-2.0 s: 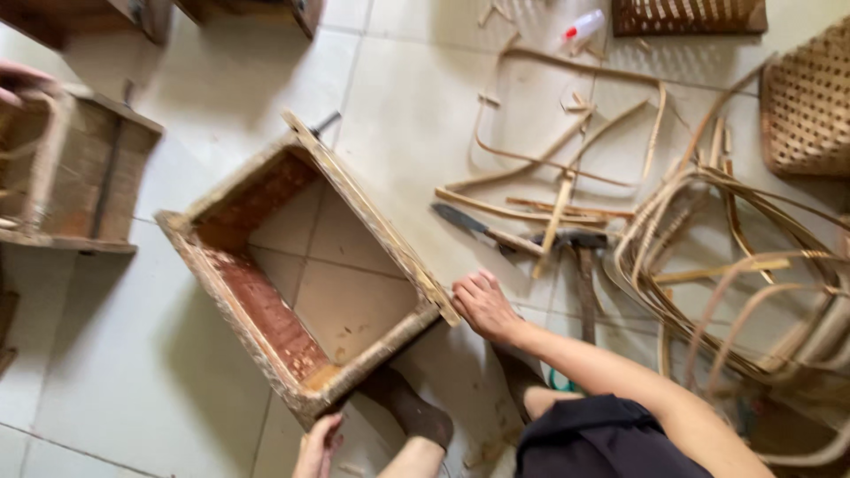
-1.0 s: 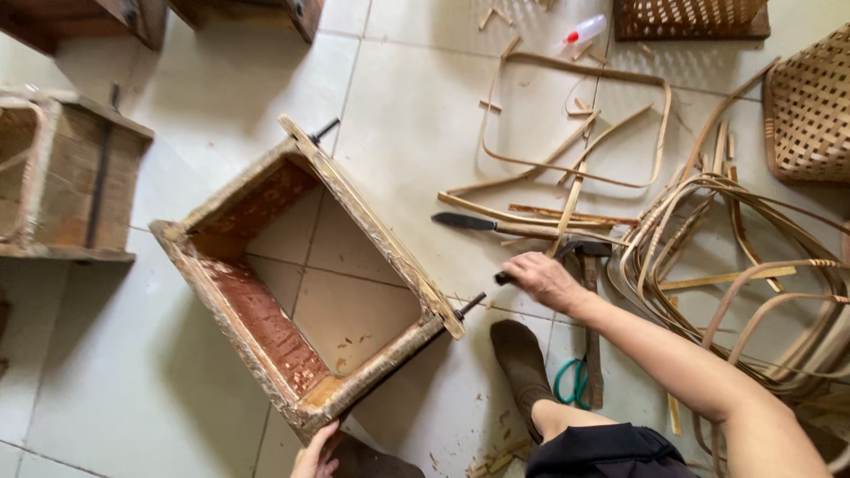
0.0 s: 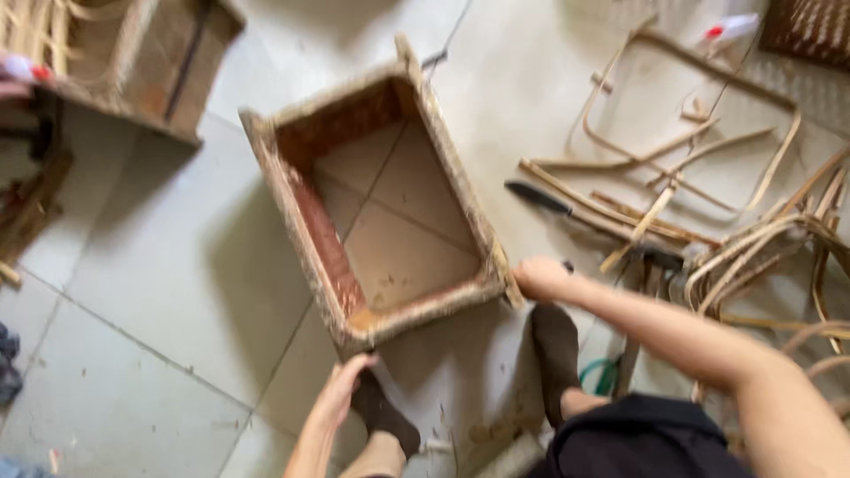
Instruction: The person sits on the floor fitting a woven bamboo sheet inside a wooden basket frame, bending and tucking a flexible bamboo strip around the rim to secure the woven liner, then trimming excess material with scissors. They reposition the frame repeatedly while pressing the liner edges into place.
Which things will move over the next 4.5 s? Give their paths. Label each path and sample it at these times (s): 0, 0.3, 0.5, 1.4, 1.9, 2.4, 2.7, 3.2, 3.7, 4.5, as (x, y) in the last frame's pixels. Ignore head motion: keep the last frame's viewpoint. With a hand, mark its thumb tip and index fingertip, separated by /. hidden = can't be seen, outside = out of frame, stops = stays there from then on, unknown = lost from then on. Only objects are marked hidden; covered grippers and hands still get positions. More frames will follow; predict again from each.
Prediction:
rectangular wooden mold frame: (382, 206) (386, 202) (388, 203) (410, 243) (412, 236) (399, 228) (403, 238) stops
small black socket wrench: (566, 267) (553, 265) (560, 269) (541, 114) (474, 79) (454, 76) (464, 82) (478, 89) (465, 89) (486, 92)
left hand: (365, 361)/(373, 360) (366, 357)/(372, 362) (369, 365)/(374, 366) (279, 180)/(270, 184) (296, 155)/(292, 157) (290, 152)/(279, 154) (292, 155)/(281, 157) (295, 159)/(283, 162) (301, 168)/(308, 181) (288, 156)/(246, 143)
right hand: (507, 291)/(509, 286) (514, 280)/(506, 272) (511, 291)/(514, 289) (505, 138)/(492, 127) (425, 89)/(420, 85) (387, 99)/(393, 76) (416, 127)/(425, 120) (418, 117)/(425, 110) (401, 103)/(403, 87) (417, 129)/(437, 126)

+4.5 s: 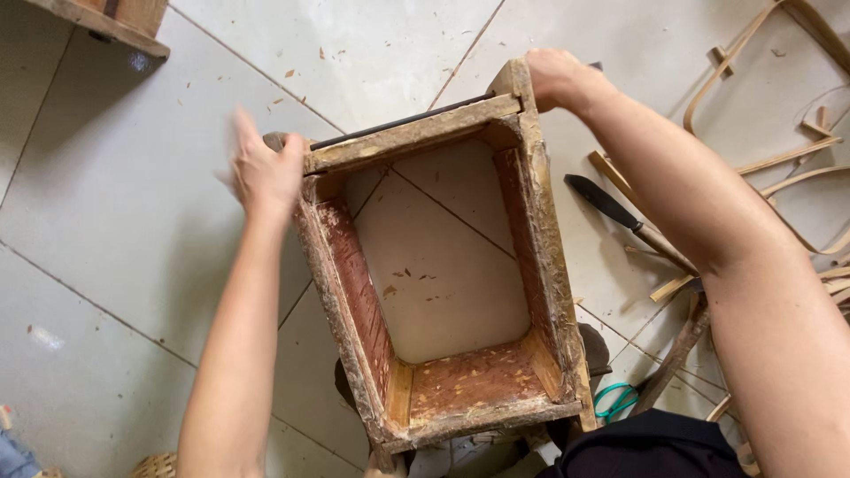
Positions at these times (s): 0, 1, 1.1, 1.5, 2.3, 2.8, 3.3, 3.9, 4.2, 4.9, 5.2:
rectangular wooden mold frame: (445, 272) (402, 285) (414, 302) (457, 390) (465, 329) (450, 329) stops
small black socket wrench: (594, 68) (635, 383) (632, 391) (633, 418) outside outside outside outside outside hidden hidden
bound bamboo rim hoop: hidden hidden hidden outside outside outside outside outside (553, 432) (514, 391) (504, 370)
bound bamboo rim hoop: hidden hidden hidden outside outside outside outside (649, 390) (763, 389) (756, 367) (756, 367)
left hand: (293, 122)/(229, 92) (273, 321)/(249, 334) (290, 362)/(253, 351) (481, 459)/(467, 408) (488, 420)/(484, 376) (495, 428)/(495, 387) outside (440, 451)/(472, 443) (422, 441)/(449, 437) (419, 459)/(415, 454) (423, 474)/(399, 447)
right hand: (482, 103)/(509, 102) (627, 386)/(640, 358) (627, 403)/(640, 374) outside/(667, 470) outside outside outside outside outside (658, 387)/(688, 351) (638, 383)/(682, 340)

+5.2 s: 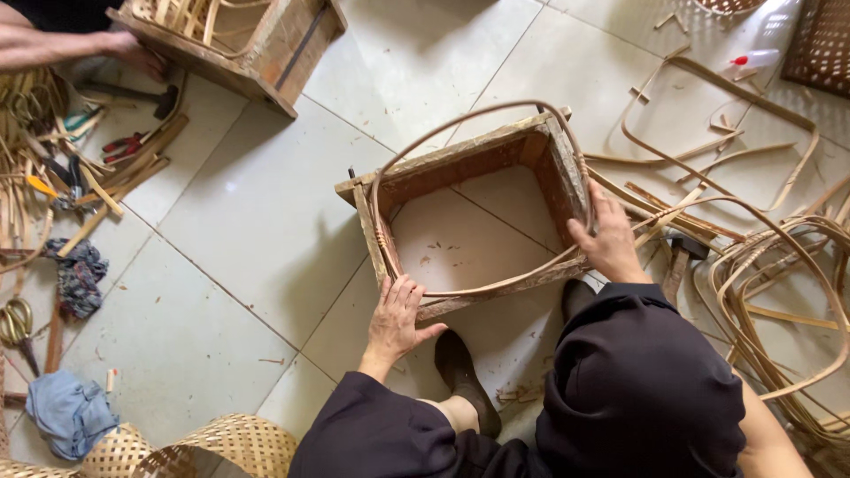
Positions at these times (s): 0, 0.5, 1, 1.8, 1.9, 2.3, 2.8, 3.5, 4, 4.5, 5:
bound bamboo rim hoop: (481, 199) (471, 214) (464, 222) (455, 248) (457, 248) (454, 234) (449, 222) (450, 224) (480, 218) (452, 241) (451, 242)
left hand: (438, 322)/(420, 288) (437, 322)/(412, 302) (437, 324)/(413, 307) (437, 350)/(412, 339) (436, 350)/(413, 339) (439, 342)/(414, 329) (377, 256)/(365, 256) (370, 233)/(352, 236) (442, 179)/(447, 168) (454, 195)/(449, 187) (456, 198)/(450, 192)
right hand: (579, 223)/(594, 181) (573, 243)/(580, 197) (575, 254)/(562, 227) (573, 301)/(584, 296) (574, 301)/(584, 295) (557, 213)/(538, 200) (461, 166)/(442, 152) (464, 175)/(446, 167) (455, 169)/(438, 156) (528, 154)/(518, 118) (528, 160)/(520, 124)

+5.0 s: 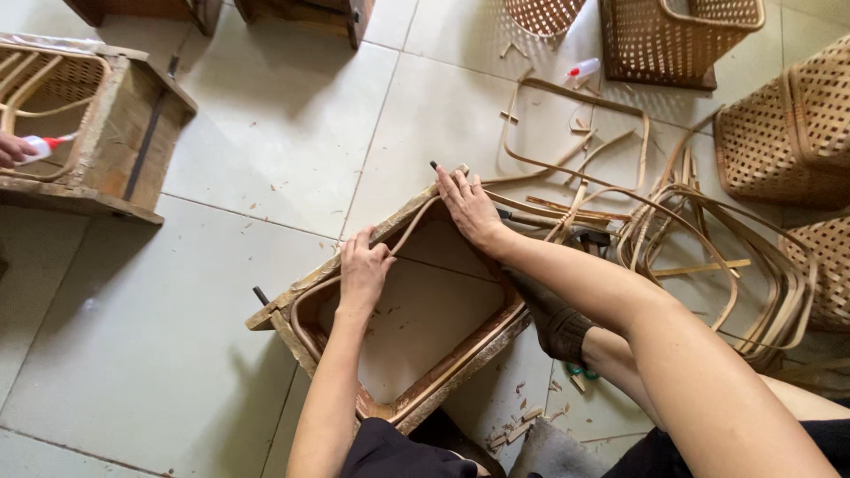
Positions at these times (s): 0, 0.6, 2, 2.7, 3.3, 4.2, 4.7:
rectangular wooden mold frame: (401, 305) (401, 305) (422, 276) (420, 286) (422, 278) (398, 280) (396, 277)
bound bamboo rim hoop: (405, 308) (406, 308) (422, 275) (423, 288) (423, 283) (407, 297) (385, 292)
left hand: (393, 259)/(384, 255) (392, 263)/(386, 259) (414, 215)/(384, 212) (478, 373)/(467, 335) (389, 236)/(376, 213) (302, 389)/(297, 391) (295, 387)/(282, 384)
right hand: (452, 202)/(434, 170) (555, 262)/(524, 244) (443, 351)/(441, 344) (503, 341)/(474, 330) (454, 195)/(439, 160) (501, 214)/(506, 208) (498, 203)/(488, 196)

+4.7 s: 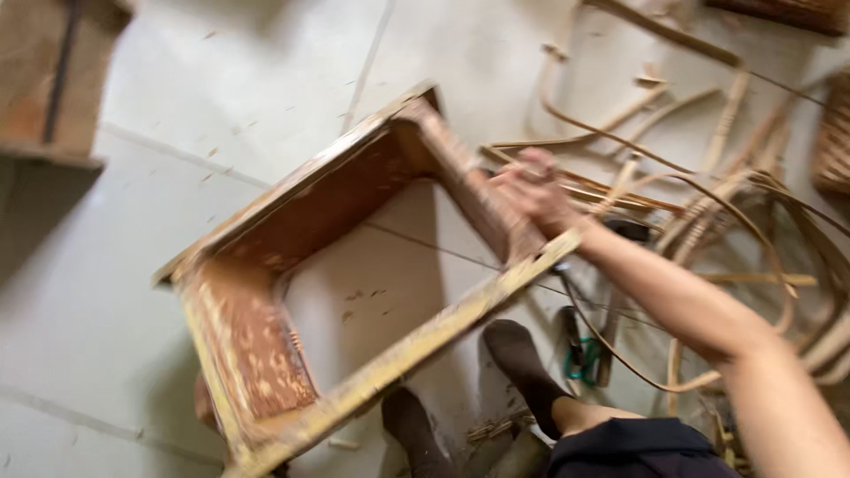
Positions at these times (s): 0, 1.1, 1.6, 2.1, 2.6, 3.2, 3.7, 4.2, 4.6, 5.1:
rectangular wooden mold frame: (365, 285) (362, 303) stops
bound bamboo rim hoop: (677, 281) (835, 312) outside (391, 318) (357, 293) (356, 287) (359, 300) (356, 310) (353, 326) (357, 347)
left hand: (254, 379)/(238, 377) (362, 404)/(328, 353) (386, 460)/(394, 396) (339, 416)/(347, 404) (362, 417)/(327, 395) (366, 414)/(334, 401) (364, 419)/(330, 408) (364, 416)/(328, 409) (364, 422)/(327, 411) (382, 435)/(346, 433)
right hand: (508, 195)/(496, 184) (835, 104)/(821, 91) outside (552, 246)/(545, 190) (495, 251)/(491, 208) (484, 241)/(479, 199) (504, 280)/(502, 235) (503, 304)/(498, 283) (521, 306)/(497, 298) (512, 331)/(531, 313)

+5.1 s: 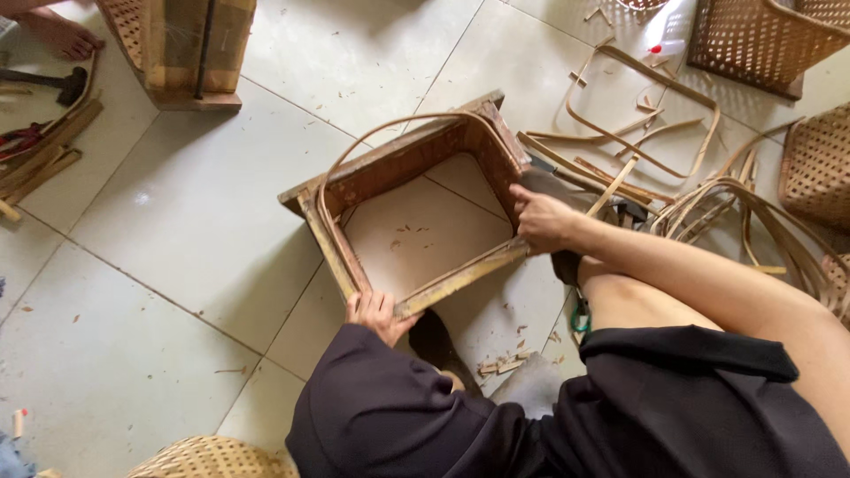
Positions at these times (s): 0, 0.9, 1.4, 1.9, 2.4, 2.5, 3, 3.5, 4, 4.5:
rectangular wooden mold frame: (414, 215) (414, 215) (414, 215) (414, 215) (414, 215) (414, 215) (414, 215) (418, 215) (434, 198) (436, 198)
bound bamboo rim hoop: (421, 212) (421, 200) (426, 203) (426, 206) (421, 214) (419, 214) (415, 222) (421, 218) (436, 199) (437, 199)
left hand: (417, 314)/(391, 303) (421, 314)/(396, 296) (337, 239)/(322, 245) (342, 221)/(328, 220) (410, 175)/(398, 173) (410, 176)/(399, 173) (406, 174)/(397, 172) (407, 168)/(398, 153) (437, 147)/(404, 143) (435, 158)/(409, 146)
right hand: (531, 249)/(548, 233) (395, 126)/(368, 112) (411, 157)/(387, 145) (418, 171)/(395, 159) (490, 142)/(488, 99) (493, 140)/(490, 99) (527, 170)/(515, 135) (552, 235)/(533, 225) (455, 272)/(459, 266) (466, 272)/(452, 257)

